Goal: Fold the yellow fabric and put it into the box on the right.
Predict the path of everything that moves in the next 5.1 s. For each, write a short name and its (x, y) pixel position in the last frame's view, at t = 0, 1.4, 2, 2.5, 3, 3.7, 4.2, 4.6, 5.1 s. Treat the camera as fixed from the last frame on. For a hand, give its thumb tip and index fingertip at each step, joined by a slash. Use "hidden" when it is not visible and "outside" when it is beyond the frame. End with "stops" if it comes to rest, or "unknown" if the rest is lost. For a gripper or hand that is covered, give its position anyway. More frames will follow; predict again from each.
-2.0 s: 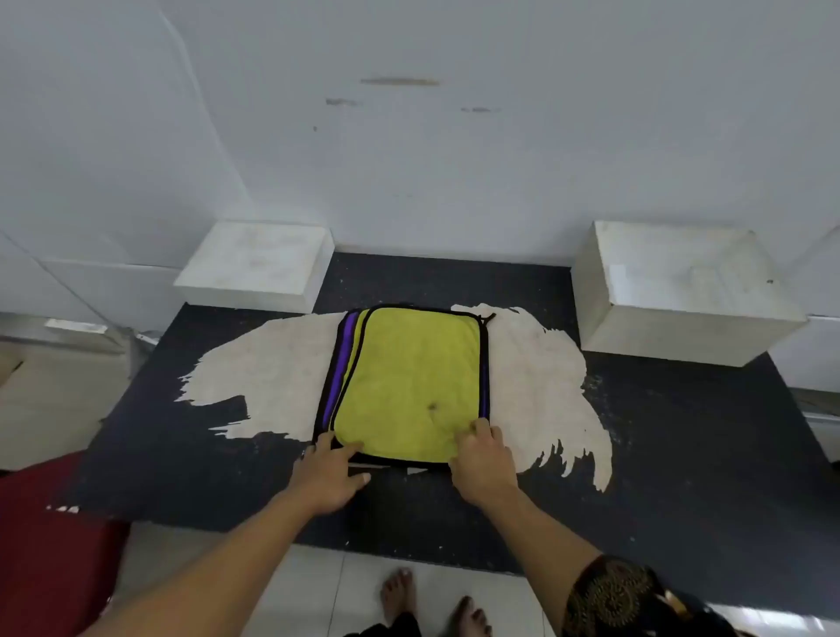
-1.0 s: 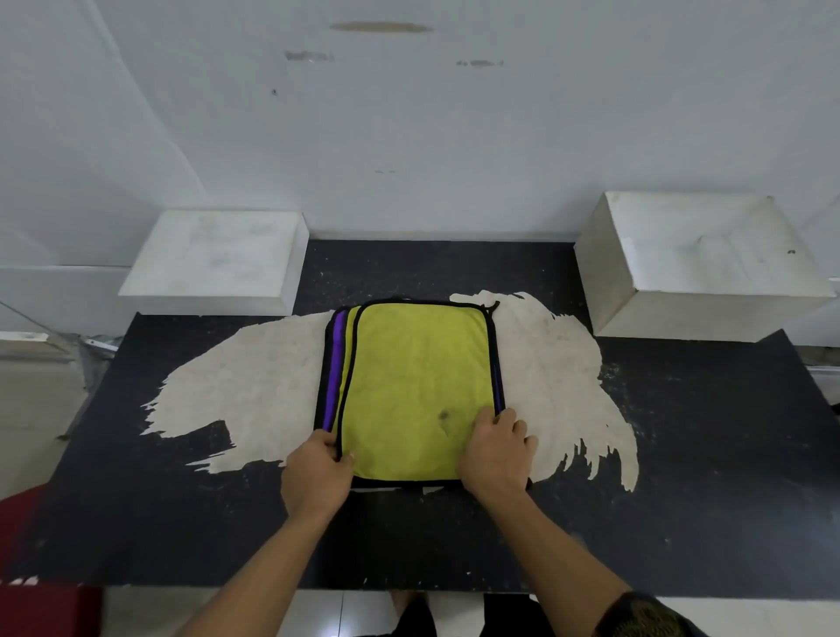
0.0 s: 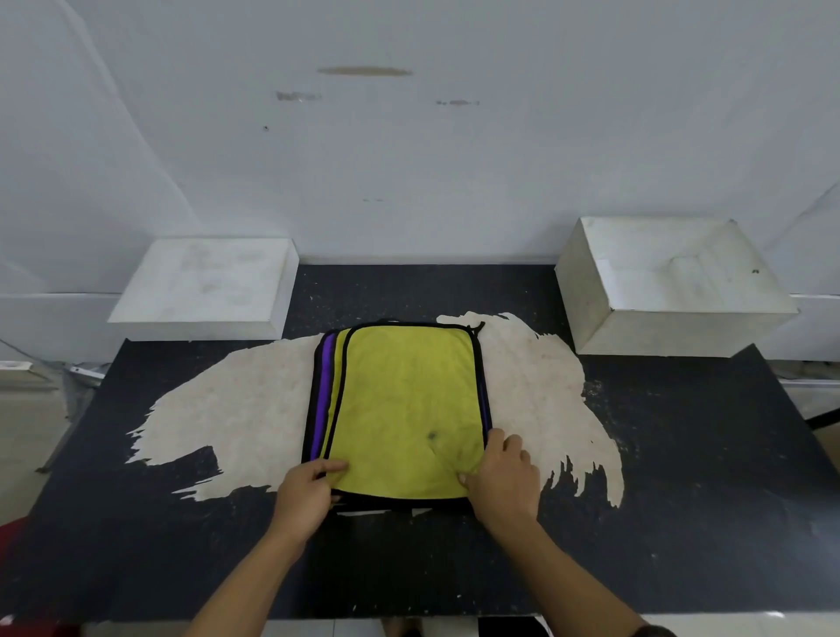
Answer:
yellow cloth with dark gray back and black trim: (408, 410) (409, 405) (409, 403) (455, 385) (601, 326) (617, 459) (633, 471) stops
left hand: (323, 484)/(346, 465) (330, 449)/(338, 442) (336, 452)/(351, 419) (364, 376)/(373, 346) (511, 314)/(509, 290) (564, 520)/(548, 503) (581, 569)/(579, 539) (567, 584)/(585, 576) (578, 570)/(589, 566)
right hand: (460, 470)/(492, 444) (487, 456)/(474, 412) (472, 440)/(467, 432) (539, 380)/(533, 357) (729, 324)/(725, 289) (721, 524)/(709, 499) (731, 544)/(723, 522) (732, 586)/(708, 563) (715, 590)/(712, 571)

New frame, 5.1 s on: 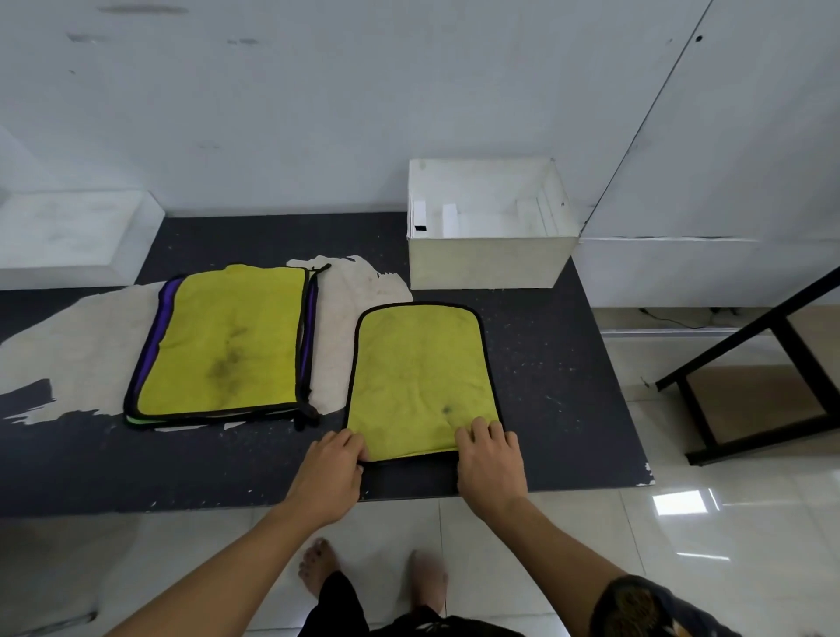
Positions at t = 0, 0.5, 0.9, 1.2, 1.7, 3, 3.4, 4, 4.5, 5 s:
yellow cloth with dark gray back and black trim: (423, 381) (421, 386) (423, 390) (425, 396) (426, 369) (423, 356) (423, 352) (421, 348) (421, 356) (424, 360)
left hand: (356, 464)/(365, 460) (350, 471)/(362, 465) (347, 486)/(355, 479) (358, 480)/(362, 475) (363, 383)/(361, 386) (355, 322)/(359, 334) (371, 337)/(353, 323) (364, 373)/(354, 375) (356, 384)/(349, 376) (361, 377)/(348, 388)
right hand: (474, 476)/(473, 460) (516, 480)/(496, 467) (506, 486)/(495, 474) (506, 497)/(499, 483) (507, 376)/(510, 375) (493, 314)/(489, 320) (475, 328)/(494, 320) (477, 370)/(489, 372) (486, 367)/(493, 380) (492, 375)/(498, 386)

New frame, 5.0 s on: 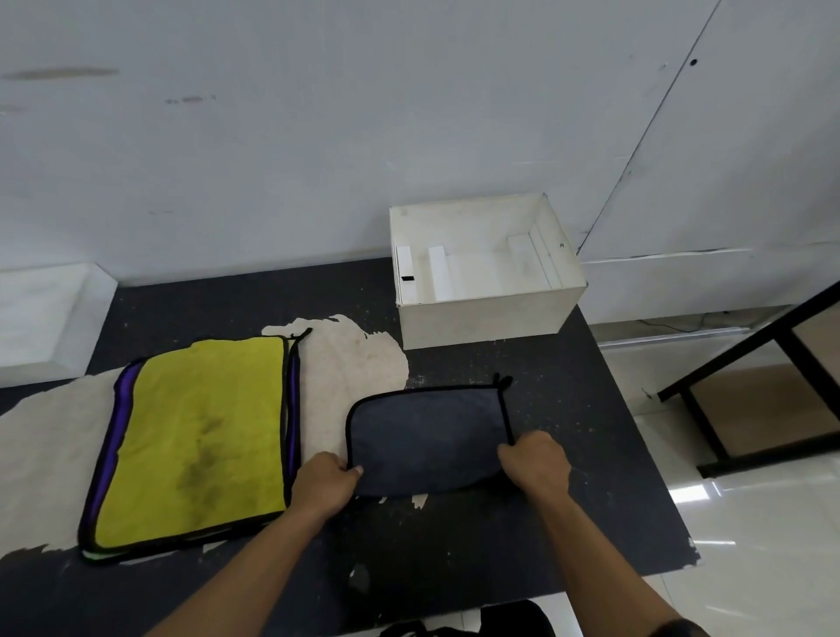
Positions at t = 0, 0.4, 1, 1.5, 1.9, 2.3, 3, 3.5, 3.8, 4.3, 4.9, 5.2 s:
yellow cloth with dark gray back and black trim: (428, 440) (429, 443) (419, 428) (419, 468) (413, 438) (398, 436) (397, 433) (390, 436) (385, 440) (390, 446) (384, 450) (382, 449)
left hand: (359, 467)/(345, 486) (366, 464)/(346, 475) (482, 413)/(471, 407) (450, 413)/(445, 412) (404, 403)/(415, 402) (371, 404)/(384, 404) (387, 430)/(381, 412) (360, 434)/(350, 397) (350, 447)/(342, 411) (367, 468)/(355, 418) (365, 470)/(367, 419) (369, 473)/(358, 415)
right hand: (506, 450)/(515, 464) (499, 442)/(510, 461) (496, 450)/(494, 431) (441, 468)/(433, 421) (429, 472)/(435, 457) (379, 504)/(404, 467) (394, 496)/(383, 474) (396, 499)/(381, 485) (384, 513)/(373, 494) (414, 462)/(426, 442) (391, 478)/(404, 411) (388, 470)/(409, 409)

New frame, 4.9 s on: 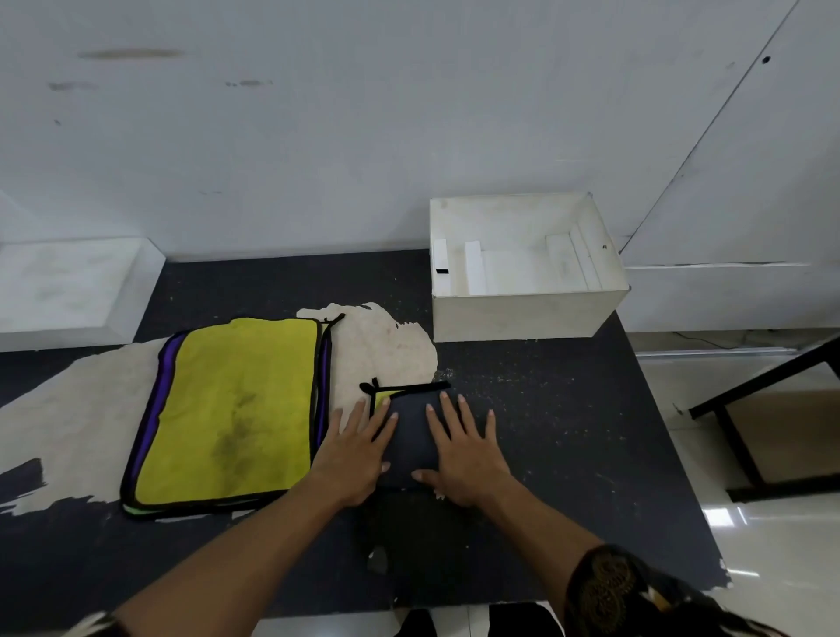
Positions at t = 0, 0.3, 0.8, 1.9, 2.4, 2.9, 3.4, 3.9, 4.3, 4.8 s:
yellow cloth with dark gray back and black trim: (408, 439) (407, 438) (411, 437) (456, 457) (435, 468) (433, 444) (424, 450) (428, 443) (418, 449) (422, 413)
left hand: (389, 457)/(393, 407) (392, 460)/(385, 403) (387, 436)/(372, 441) (436, 441)/(441, 424) (482, 415)/(447, 415) (421, 407)/(424, 424) (401, 427)/(401, 430) (414, 446)/(418, 423) (405, 467)/(408, 425) (416, 416)/(402, 385)
right hand: (414, 467)/(431, 402) (412, 459)/(436, 401) (435, 441)/(443, 448) (479, 460)/(495, 440) (460, 473)/(451, 433) (451, 504)/(440, 478) (438, 526)/(428, 497) (433, 454)/(443, 440) (416, 434)/(443, 430) (419, 398)/(418, 389)

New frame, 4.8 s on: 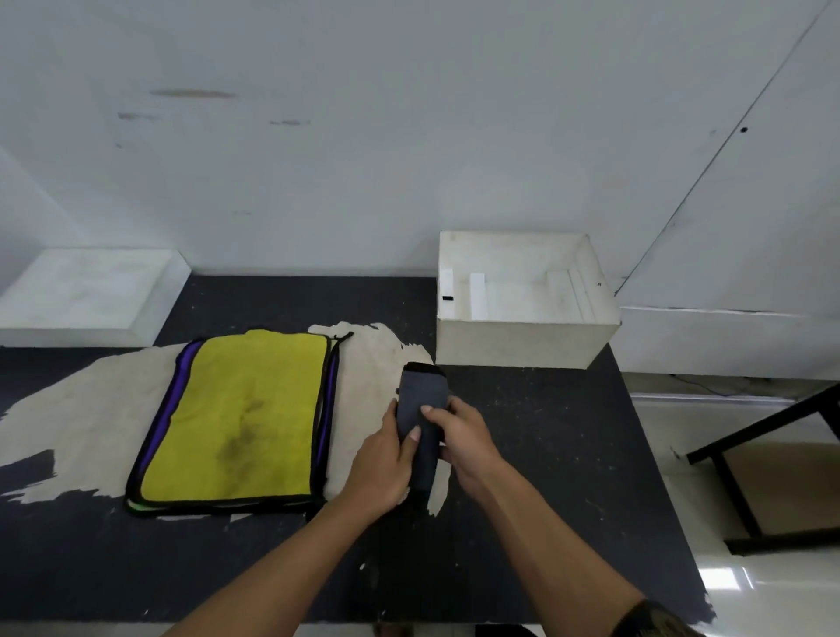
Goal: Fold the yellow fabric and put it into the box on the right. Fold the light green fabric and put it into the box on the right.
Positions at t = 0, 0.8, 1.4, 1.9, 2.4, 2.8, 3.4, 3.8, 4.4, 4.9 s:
yellow cloth with dark gray back and black trim: (423, 423) (542, 268) (536, 304) (529, 298) (534, 297) stops
left hand: (417, 425)/(406, 396) (528, 268)/(531, 245) (527, 305)/(535, 293) (508, 315)/(511, 314) (512, 311)/(509, 300) (512, 299)/(502, 281) (400, 362)/(393, 319) (245, 458)/(242, 414) (189, 517)/(216, 475) (203, 505)/(213, 471)
right hand: (421, 408)/(420, 401) (553, 232)/(554, 231) (549, 271)/(542, 258) (521, 312)/(513, 292) (519, 315)/(522, 306) (513, 303)/(523, 293) (429, 345)/(462, 311) (315, 440)/(350, 400) (276, 496)/(287, 478) (280, 497)/(288, 469)

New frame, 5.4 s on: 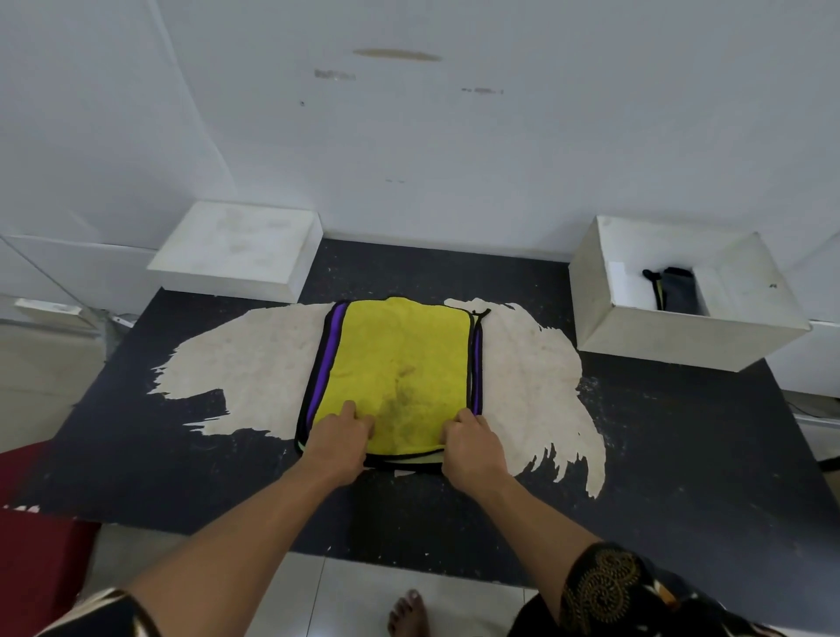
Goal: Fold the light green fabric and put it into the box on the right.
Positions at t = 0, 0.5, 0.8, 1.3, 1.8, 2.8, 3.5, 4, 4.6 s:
yellow cloth with dark stain and black trim: (399, 374) (398, 370) (396, 363) (401, 358) (396, 365) (391, 367) (389, 372) (394, 370) (515, 334)
left hand: (359, 451)/(365, 428) (363, 452)/(366, 431) (323, 447)/(344, 423) (316, 412)/(331, 405) (319, 397)/(317, 403) (302, 407)/(322, 381) (302, 395)/(328, 370) (318, 344)/(327, 342) (456, 296)/(461, 276)
right hand: (453, 454)/(446, 435) (438, 430)/(450, 427) (469, 417)/(461, 406) (487, 408)/(480, 410) (486, 417)/(471, 412) (471, 427)/(457, 410) (468, 418)/(441, 400) (455, 390)/(449, 383) (612, 348)/(606, 315)

